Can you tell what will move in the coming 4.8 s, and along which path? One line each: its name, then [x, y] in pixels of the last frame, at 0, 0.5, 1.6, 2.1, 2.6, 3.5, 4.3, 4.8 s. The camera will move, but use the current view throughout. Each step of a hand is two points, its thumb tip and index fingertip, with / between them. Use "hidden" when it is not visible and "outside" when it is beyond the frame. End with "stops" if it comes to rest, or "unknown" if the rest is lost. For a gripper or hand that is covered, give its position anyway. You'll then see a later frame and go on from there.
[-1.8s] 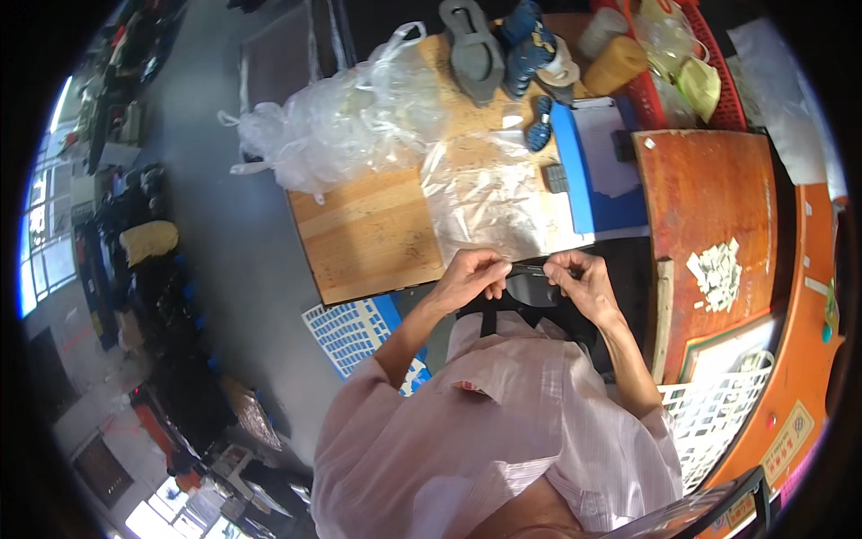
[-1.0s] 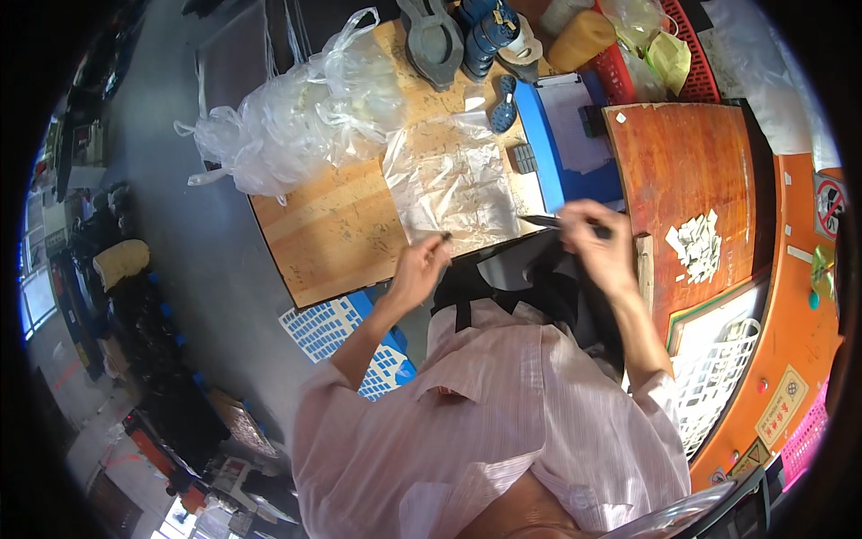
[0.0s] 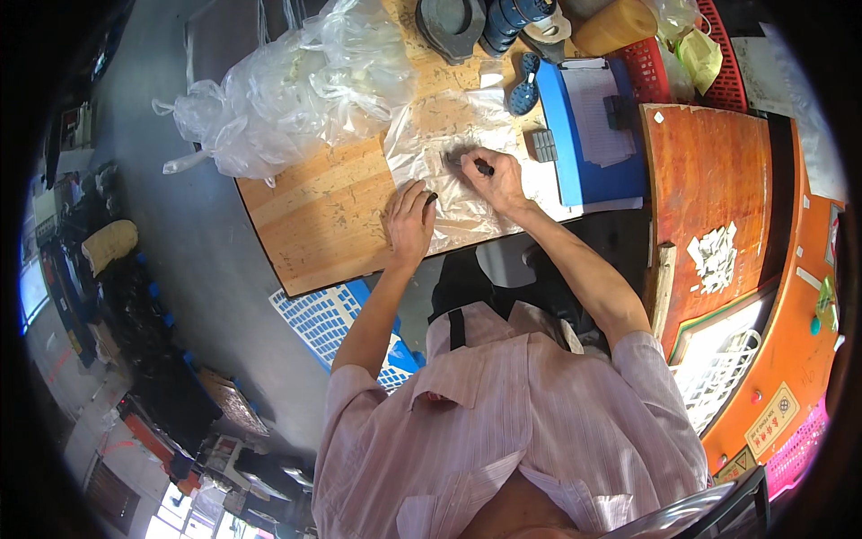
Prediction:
black marker pen: [482, 166] [506, 191] [554, 245] [553, 264] [551, 250] hidden [454, 474] [454, 474]
clear plastic bag: [451, 171] [451, 171] [451, 171] [451, 171] [451, 171] [458, 165] [449, 230] [477, 193]
left hand: [431, 205]/[427, 193] [436, 207]/[430, 198] [482, 229]/[481, 215] [502, 269]/[501, 254] [500, 272]/[489, 274] [393, 136]/[385, 124] [409, 181]/[418, 167] [468, 193]/[466, 184]
right hand: [463, 157]/[469, 156] [483, 181]/[482, 186] [526, 229]/[523, 230] [532, 240]/[534, 260] [513, 276]/[509, 256] [477, 439]/[463, 419] [462, 212]/[462, 219] [481, 202]/[489, 211]

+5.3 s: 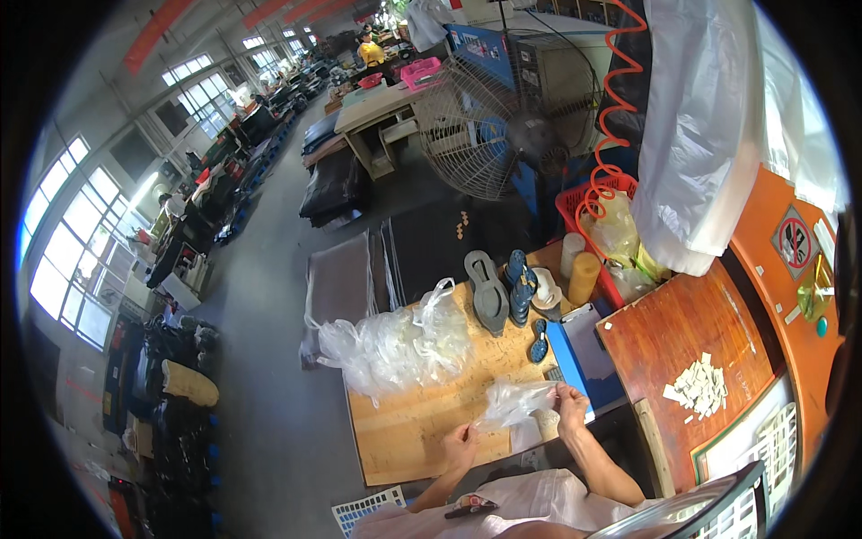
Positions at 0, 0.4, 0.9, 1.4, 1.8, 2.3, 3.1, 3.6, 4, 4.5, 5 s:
clear plastic bag: [517, 406] [516, 434] [506, 405] [507, 409] [518, 409] [537, 427] [516, 433] [531, 430] [504, 430] [506, 422] [503, 421]
left hand: [473, 428]/[475, 430] [491, 429]/[475, 408] [452, 402]/[451, 383] [449, 444]/[451, 435] [428, 417]/[439, 413] [466, 452]/[470, 448] [423, 419]/[435, 411] [462, 457]/[465, 452] [432, 430]/[437, 425] [448, 423]/[454, 428] [479, 440]/[473, 427]
right hand: [560, 383]/[555, 389] [530, 396]/[526, 398] [559, 377]/[557, 367] [573, 411]/[576, 402] [581, 408]/[574, 404] [605, 386]/[592, 398] [582, 429]/[576, 437] [591, 395]/[577, 404] [554, 421]/[558, 432] [524, 424]/[523, 418] [514, 433]/[518, 414]

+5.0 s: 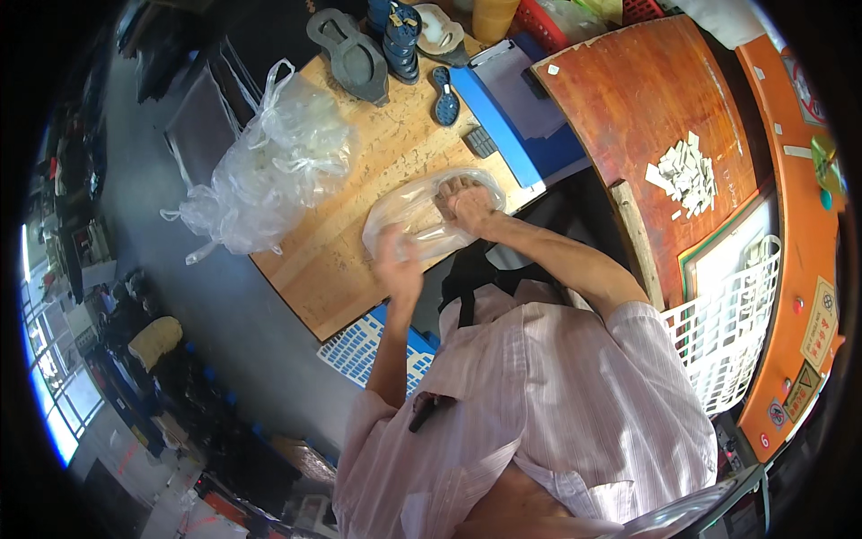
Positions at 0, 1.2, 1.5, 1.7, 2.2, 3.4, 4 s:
bunch of small white cut pieces: [684, 174] [670, 166] [667, 167] [669, 166] [675, 163] [742, 169] [618, 146]
left hand: [409, 242]/[396, 229] [435, 239]/[426, 218] [444, 239]/[436, 217] [444, 236]/[435, 215] [443, 236]/[435, 216] [433, 248]/[426, 231] [425, 276]/[420, 263]
right hand: [449, 216]/[445, 191] [641, 174]/[682, 146] [641, 181]/[677, 152] [647, 178]/[680, 154] [663, 176]/[687, 153] [728, 159]/[719, 156] [590, 152]/[585, 132]

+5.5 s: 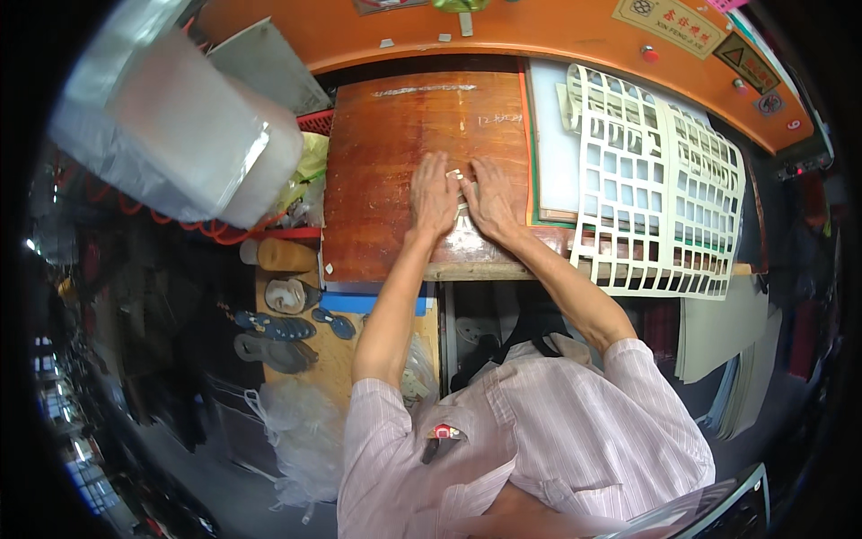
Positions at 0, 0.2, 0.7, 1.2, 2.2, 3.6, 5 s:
bunch of small white cut pieces: [459, 186] [462, 188] [456, 202] [469, 212] [446, 217] [425, 235] [435, 231]
left hand: [455, 173]/[442, 153] [459, 190]/[456, 169] [425, 205]/[414, 189] [428, 240]/[421, 222] [421, 198]/[442, 187] [404, 219]/[417, 205] [412, 217]/[430, 203]
right hand: [466, 180]/[477, 159] [473, 184]/[474, 166] [441, 216]/[454, 172] [453, 201]/[457, 189] [455, 200]/[454, 188] [452, 207]/[463, 198] [498, 215]/[490, 206]

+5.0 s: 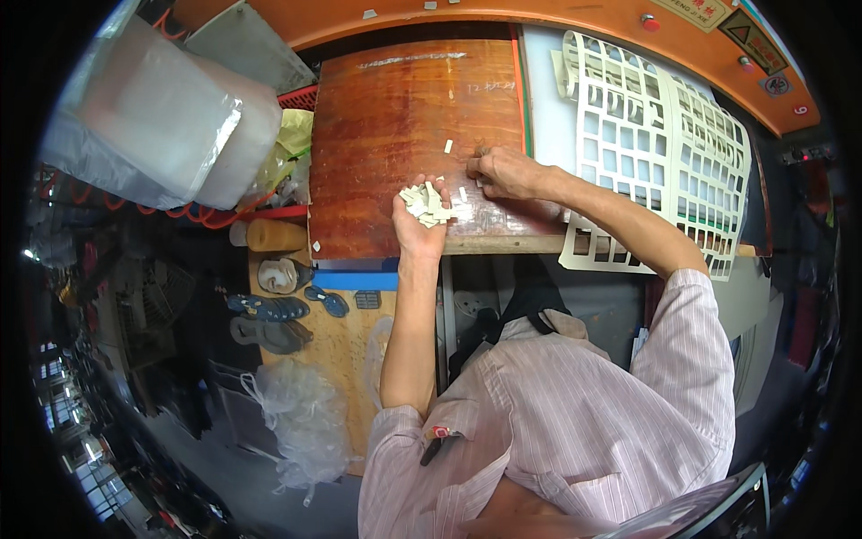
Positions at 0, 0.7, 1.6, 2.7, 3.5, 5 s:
bunch of small white cut pieces: [426, 203] [426, 199] [415, 204] [397, 211] [401, 205] [410, 207]
left hand: [402, 190]/[420, 175] [396, 186]/[419, 169] [383, 197]/[406, 176] [368, 206]/[387, 184] [372, 200]/[390, 178] [380, 198]/[393, 177]
right hand: [491, 187]/[483, 177] [469, 177]/[482, 163] [473, 191]/[468, 182] [439, 198]/[436, 182] [438, 193]/[449, 181] [409, 185]/[415, 184]

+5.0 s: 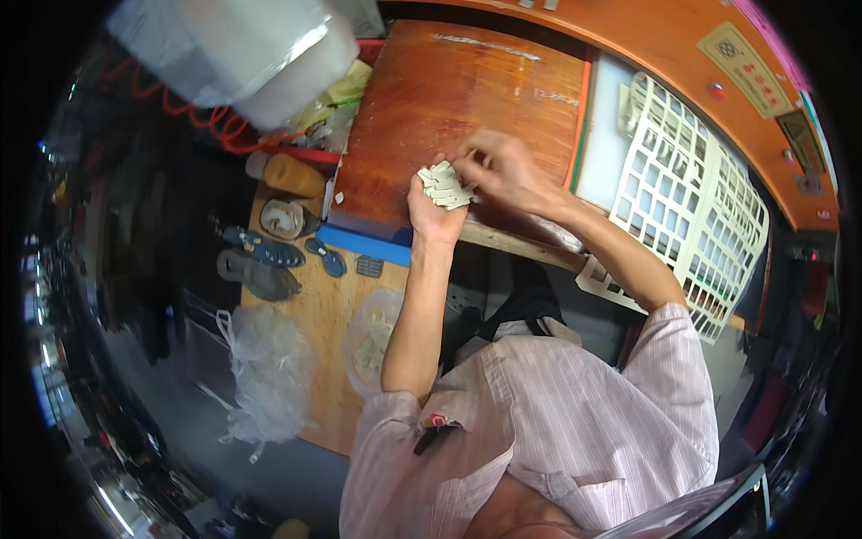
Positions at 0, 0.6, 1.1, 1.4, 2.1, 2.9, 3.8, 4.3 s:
clear plastic bag: [373, 344] [373, 344] [371, 346] [375, 348] [337, 374] [317, 415] [322, 411] [350, 369]
bunch of small white cut pieces: [444, 186] [359, 348] [381, 346] [378, 352] hidden hidden hidden hidden
left hand: [416, 169]/[437, 152] [340, 344]/[343, 329] [374, 357]/[362, 355] [374, 374]/[363, 379] [346, 401]/[342, 401] [315, 401]/[314, 400] [348, 367]/[337, 351] [361, 381]/[368, 379]
right hand: [460, 163]/[465, 165] [415, 304]/[424, 287] [400, 304]/[412, 288] [400, 307]/[405, 303] [385, 282]/[381, 275] [343, 311]/[351, 323] [356, 372]/[337, 374] [353, 291]/[356, 296]

